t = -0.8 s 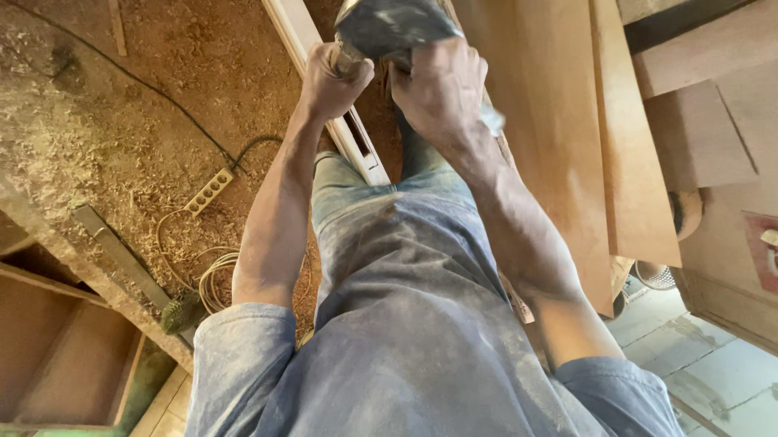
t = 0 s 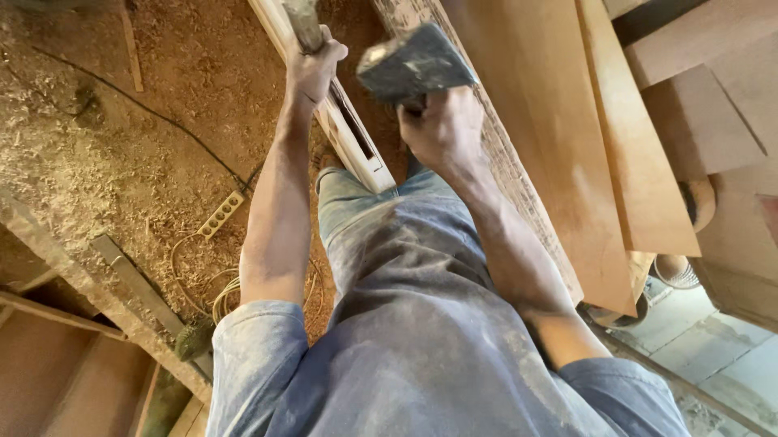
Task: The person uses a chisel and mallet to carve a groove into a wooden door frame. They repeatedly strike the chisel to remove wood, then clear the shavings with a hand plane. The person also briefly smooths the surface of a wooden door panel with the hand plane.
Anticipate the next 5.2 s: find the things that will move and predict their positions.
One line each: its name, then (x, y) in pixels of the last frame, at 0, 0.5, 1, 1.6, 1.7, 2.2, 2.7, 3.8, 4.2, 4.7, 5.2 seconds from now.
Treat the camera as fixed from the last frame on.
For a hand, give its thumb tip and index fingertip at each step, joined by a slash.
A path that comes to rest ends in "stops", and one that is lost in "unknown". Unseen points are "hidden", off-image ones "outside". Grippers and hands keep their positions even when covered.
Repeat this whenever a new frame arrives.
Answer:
wooden-handled chisel: (308, 29) (338, 52) (343, 67) (343, 89) (328, 58) (322, 44) (342, 83) (324, 82) (339, 97) (341, 107) (318, 56)
dark metal hatchet used as a mallet: (416, 68) (439, 57) (389, 30) (395, 49) (404, 56) (428, 68) (381, 39) (393, 49) (383, 52) (372, 84) (408, 79)
left hand: (342, 56)/(333, 61) (358, 68)/(346, 80) (359, 83)/(344, 95) (360, 97)/(344, 107) (348, 77)/(338, 77) (345, 70)/(335, 80) (358, 99)/(340, 112) (349, 94)/(336, 105) (359, 100)/(345, 115) (361, 110)/(348, 125) (344, 75)/(336, 85)
right hand: (407, 105)/(416, 99) (413, 94)/(423, 99) (376, 60)/(394, 51) (388, 89)/(404, 85) (394, 99)/(406, 97) (406, 108)/(422, 128) (376, 71)/(396, 73) (373, 84)/(387, 82) (368, 85)/(375, 69) (393, 108)/(405, 103) (406, 115)/(419, 117)

